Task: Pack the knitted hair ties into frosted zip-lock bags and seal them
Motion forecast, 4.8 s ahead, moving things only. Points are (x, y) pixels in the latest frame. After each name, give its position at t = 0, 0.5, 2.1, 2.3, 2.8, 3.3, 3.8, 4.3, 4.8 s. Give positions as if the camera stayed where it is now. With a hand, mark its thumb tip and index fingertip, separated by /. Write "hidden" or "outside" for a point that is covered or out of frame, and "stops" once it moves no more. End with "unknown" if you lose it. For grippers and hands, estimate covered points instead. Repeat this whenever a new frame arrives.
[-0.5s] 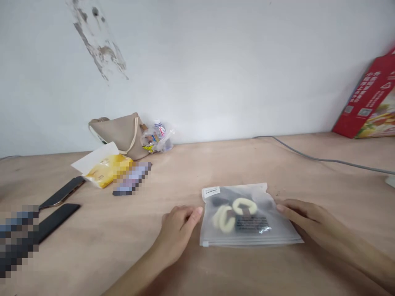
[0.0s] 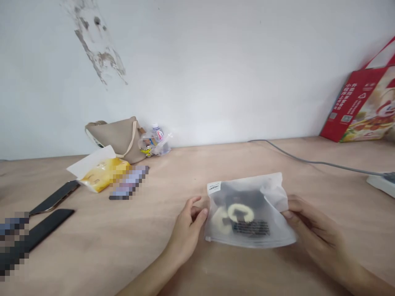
frosted zip-lock bag: (248, 212) (247, 209) hidden (214, 173) (220, 192) (219, 190) (222, 192) (221, 191) (214, 191)
tan knitted hair tie: hidden hidden hidden hidden hidden (283, 253) (283, 253) (300, 245) (216, 203)
left hand: (207, 207)/(206, 202) (196, 204)/(202, 208) unknown
right hand: (283, 214)/(277, 220) (270, 211)/(264, 212) (219, 187)/(211, 187) (224, 200)/(214, 197) (256, 223)/(243, 220) (251, 202)/(245, 195) (276, 229)/(269, 231) (292, 239)/(281, 235) (237, 213)/(222, 221)

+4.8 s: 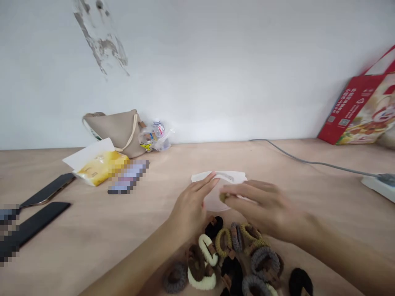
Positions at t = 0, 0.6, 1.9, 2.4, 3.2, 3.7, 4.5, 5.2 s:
frosted zip-lock bag: (219, 186) (224, 188) (228, 189) (229, 189) (227, 188) (231, 192) stops
tan knitted hair tie: (258, 246) (258, 246) (258, 246) (251, 237) (219, 192) hidden hidden hidden
gray knitted hair tie: (265, 262) (265, 262) (265, 262) (265, 262) (265, 262) (265, 262) (222, 206) (220, 205)
gray knitted hair tie: (237, 237) (237, 237) (237, 237) (237, 237) (237, 237) (237, 237) (237, 237) (235, 229)
left hand: (200, 203)/(221, 179) (201, 197)/(214, 174) (204, 201)/(217, 174) (205, 200)/(218, 173) stops
right hand: (245, 206)/(231, 214) (252, 231)/(254, 238) (266, 233)/(263, 243) (277, 243)/(255, 250) (238, 201)/(224, 205) (266, 218)/(253, 217) (261, 245)/(253, 256) (249, 253)/(241, 256)

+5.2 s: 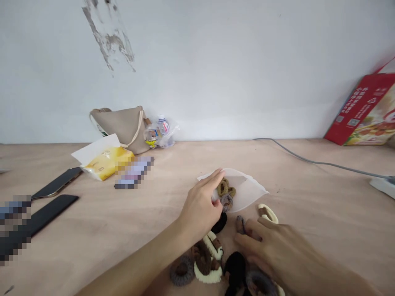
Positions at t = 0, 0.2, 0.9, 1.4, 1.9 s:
gray knitted hair tie: (241, 225) (246, 227) (236, 186) (238, 185) (240, 185)
gray knitted hair tie: (182, 271) (182, 271) (192, 263) (218, 185) (219, 190)
left hand: (214, 201)/(226, 171) (213, 201)/(227, 171) (208, 195)/(223, 168) (210, 197)/(226, 169) (211, 201)/(228, 171)
right hand: (254, 249)/(246, 252) (254, 240)/(251, 246) (192, 267)/(195, 279) (237, 217)/(217, 201) (262, 255)/(258, 271)

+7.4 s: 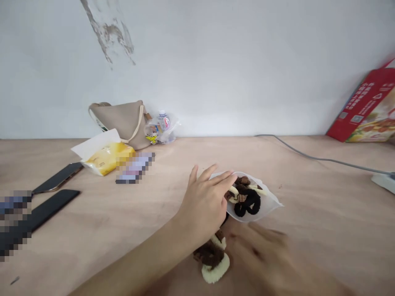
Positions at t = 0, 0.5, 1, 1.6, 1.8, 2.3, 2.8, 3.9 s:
frosted zip-lock bag: (251, 197) (249, 197) (248, 197) (237, 195) (236, 192) (239, 181) (234, 184) (250, 207)
cream knitted hair tie: (219, 240) (231, 226) (244, 184) hidden hidden hidden hidden hidden
cream knitted hair tie: (215, 270) (215, 270) (227, 234) (236, 204) (238, 197) (240, 182) hidden hidden
black knitted hair tie: hidden hidden (223, 219) (223, 219) (223, 219) (225, 212) (225, 178) hidden
brown knitted hair tie: (209, 254) (209, 254) (224, 219) (237, 189) hidden hidden hidden hidden
left hand: (215, 193)/(236, 178) (214, 193)/(235, 177) (212, 193)/(235, 176) (213, 192)/(237, 177) (215, 188)/(235, 170) (211, 174)/(223, 159) (215, 173)/(230, 159) (210, 195)/(208, 197)
right hand: (239, 242)/(228, 244) (247, 244)/(234, 245) unknown

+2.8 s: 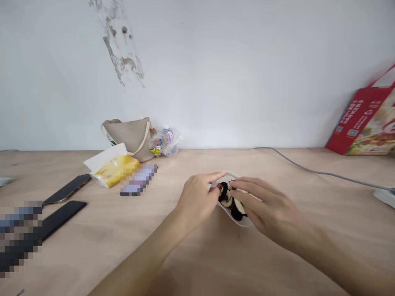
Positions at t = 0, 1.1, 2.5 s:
frosted zip-lock bag: (233, 197) (248, 221) (239, 240)
left hand: (215, 187)/(229, 173) (210, 208)/(208, 210) (252, 266)/(237, 211)
right hand: (247, 202)/(233, 198) (290, 201)/(281, 193) (238, 272)/(230, 219)

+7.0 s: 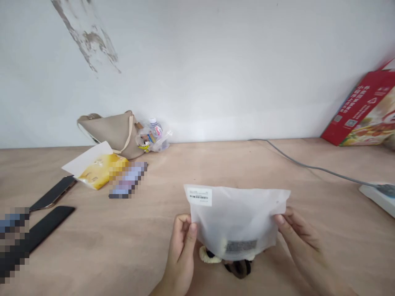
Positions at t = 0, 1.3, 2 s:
frosted zip-lock bag: (237, 220) (241, 201) (229, 189)
left hand: (196, 220)/(197, 228) (203, 198)/(201, 211) (212, 210)/(212, 216)
right hand: (275, 215)/(267, 216) (258, 218)/(258, 199) (250, 226)/(242, 219)

